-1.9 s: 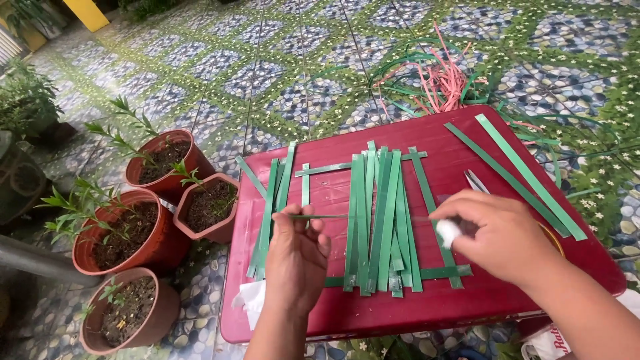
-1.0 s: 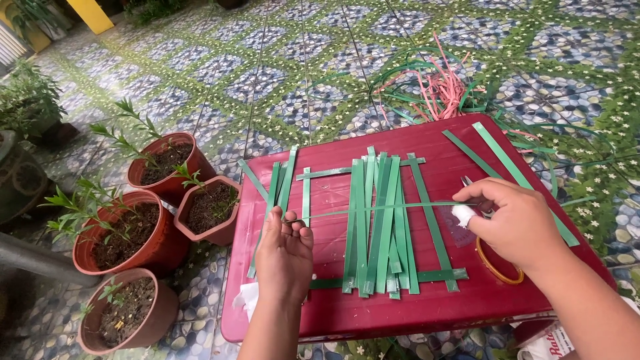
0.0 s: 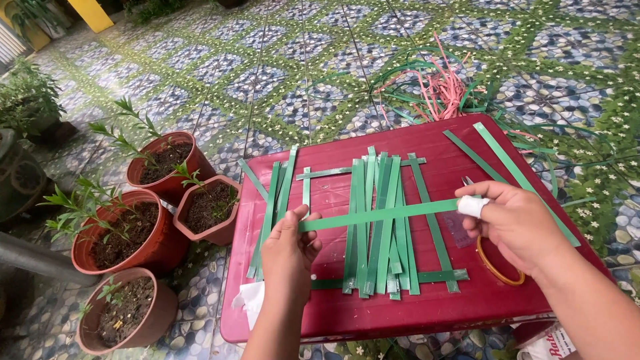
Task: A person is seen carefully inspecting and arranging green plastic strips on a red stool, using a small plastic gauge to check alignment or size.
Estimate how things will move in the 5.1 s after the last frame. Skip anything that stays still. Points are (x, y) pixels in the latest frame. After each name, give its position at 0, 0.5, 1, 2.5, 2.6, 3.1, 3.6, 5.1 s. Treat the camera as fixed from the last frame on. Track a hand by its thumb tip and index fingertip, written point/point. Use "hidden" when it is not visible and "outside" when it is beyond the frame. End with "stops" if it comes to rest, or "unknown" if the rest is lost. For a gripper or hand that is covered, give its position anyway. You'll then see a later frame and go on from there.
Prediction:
green plastic strip: (385, 214) (386, 213) (389, 212) (417, 246) (417, 249) (414, 254) (395, 277) (384, 256)
left hand: (290, 214)/(306, 209) (289, 213)/(306, 213) (290, 212)/(304, 220) (332, 230)/(354, 240) (316, 238)/(353, 247) (326, 240)/(349, 244) (340, 248)/(365, 261) (352, 236)/(363, 240)
right hand: (463, 206)/(455, 196) (470, 202)/(455, 194) (473, 186)/(460, 191) (421, 249)/(398, 241) (415, 255)/(394, 246) (400, 261)/(389, 253) (393, 279)/(389, 290) (411, 278)/(388, 274)

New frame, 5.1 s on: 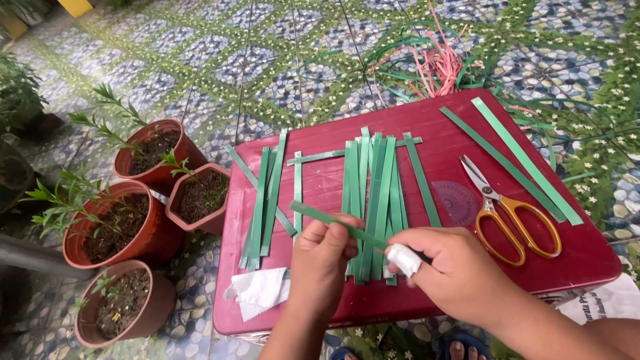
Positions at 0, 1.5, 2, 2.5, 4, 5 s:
green plastic strip: (378, 242) (353, 234) (333, 220) (333, 210) (316, 202) (289, 205)
left hand: (343, 222)/(355, 226) (369, 240)/(380, 252) (365, 234)/(375, 233) (378, 236)/(382, 238) (376, 243)/(388, 245) (362, 229)/(372, 230)
right hand: (406, 265)/(383, 261) (391, 269)/(393, 293) (401, 266)/(390, 275) (398, 259)/(390, 276) (390, 257)/(395, 285) (396, 256)/(385, 262)

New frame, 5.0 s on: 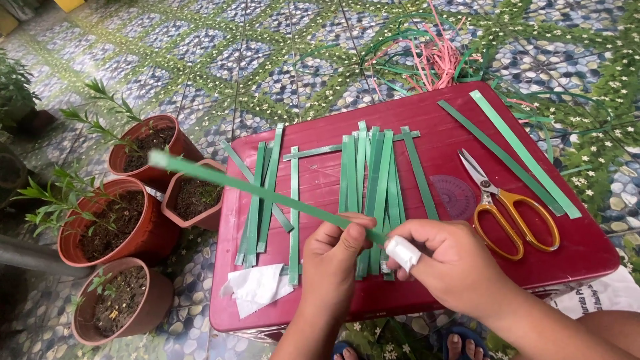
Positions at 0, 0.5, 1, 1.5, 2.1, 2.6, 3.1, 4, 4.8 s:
green plastic strip: (285, 201) (286, 215) (362, 184) (363, 185) (365, 184) (365, 184) (338, 209) (355, 229) (342, 218)
left hand: (359, 224)/(370, 225) (361, 220)/(368, 213) (267, 193)/(276, 182) (279, 197)/(285, 186) (281, 198)/(288, 188) (280, 198)/(287, 190) (337, 207)/(345, 206) (350, 216)/(366, 231) (351, 215)/(375, 229)
right hand: (394, 252)/(383, 258) (401, 237)/(389, 232) (464, 187)/(449, 172) (460, 181)/(453, 172) (457, 186)/(451, 178) (456, 186)/(448, 175) (410, 236)/(395, 223) (387, 258)/(382, 266) (409, 242)/(392, 239)

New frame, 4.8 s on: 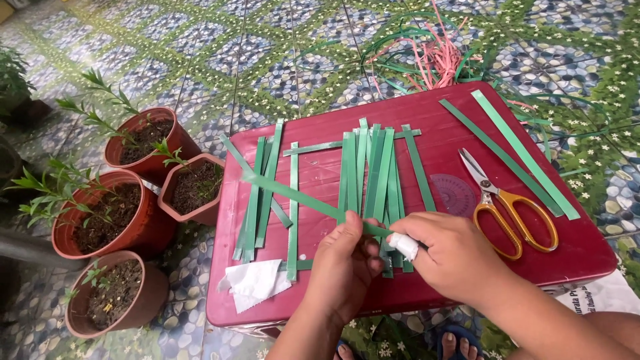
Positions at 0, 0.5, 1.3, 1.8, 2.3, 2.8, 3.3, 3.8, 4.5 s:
green plastic strip: (342, 215) (354, 224) (336, 212) (314, 195) (341, 199) (304, 189) (313, 193) (352, 190) (368, 189)
left hand: (352, 213)/(374, 227) (348, 211)/(368, 233) (340, 212)/(372, 233) (332, 211)/(367, 226) (338, 211)/(366, 236) (349, 216)/(380, 229) (334, 210)/(360, 219) (274, 194)/(289, 178) (274, 197)/(283, 181)
right hand: (409, 240)/(392, 237) (396, 246)/(386, 252) (384, 248)/(378, 250) (387, 247)/(382, 247) (385, 251)/(385, 258) (394, 243)/(396, 248) (393, 247)/(383, 238) (458, 199)/(443, 187) (461, 195)/(448, 183)

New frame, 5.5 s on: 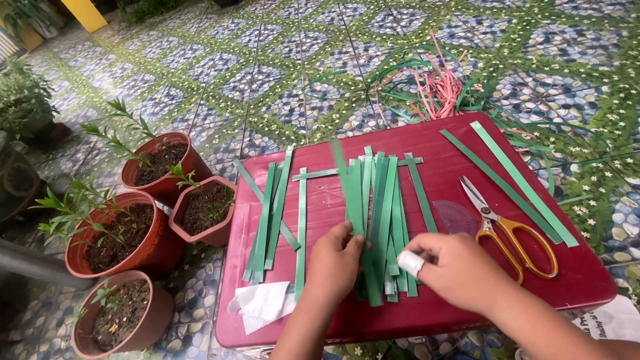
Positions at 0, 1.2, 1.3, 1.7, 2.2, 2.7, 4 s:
green plastic strip: (357, 225) (376, 223) stops
green plastic strip: (264, 221) (264, 222) (264, 222) (283, 205) (426, 229) (406, 265) (444, 190)
left hand: (357, 237)/(351, 222) (259, 234)/(254, 221) (263, 233)/(255, 222) (279, 220)/(283, 207) (411, 280)/(409, 281) (370, 307)/(365, 307) (391, 265)/(401, 280)
right hand: (407, 265)/(401, 264) (421, 247)/(418, 258) (421, 245)/(417, 253) (418, 246)/(412, 252) (426, 245)/(404, 241) (455, 208)/(440, 200) (402, 255)/(400, 257)

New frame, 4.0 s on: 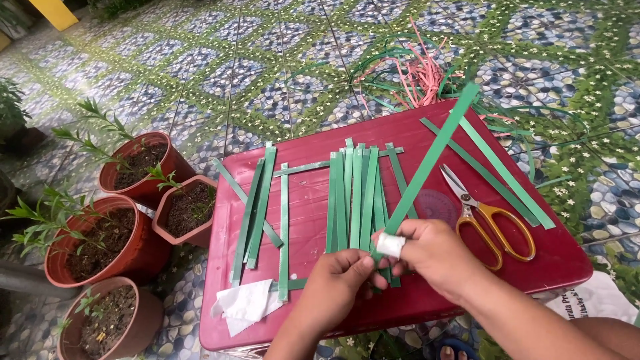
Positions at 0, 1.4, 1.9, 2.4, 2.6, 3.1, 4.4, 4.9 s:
green plastic strip: (418, 180) (446, 192) (444, 197) (442, 198) (439, 188) (400, 226) (399, 235) (394, 182)
left hand: (371, 258)/(381, 273) (374, 255)/(364, 240) (368, 249)/(369, 255) (366, 250)/(369, 255) (374, 257)/(368, 267) (357, 322)/(353, 326) (360, 330)/(352, 330) (376, 266)/(377, 277)
right hand: (382, 248)/(380, 250) (390, 240)/(375, 229) (387, 246)/(373, 240) (388, 247)/(375, 238) (376, 258)/(374, 248) (409, 218)/(397, 208) (419, 211)/(410, 200) (383, 242)/(370, 230)

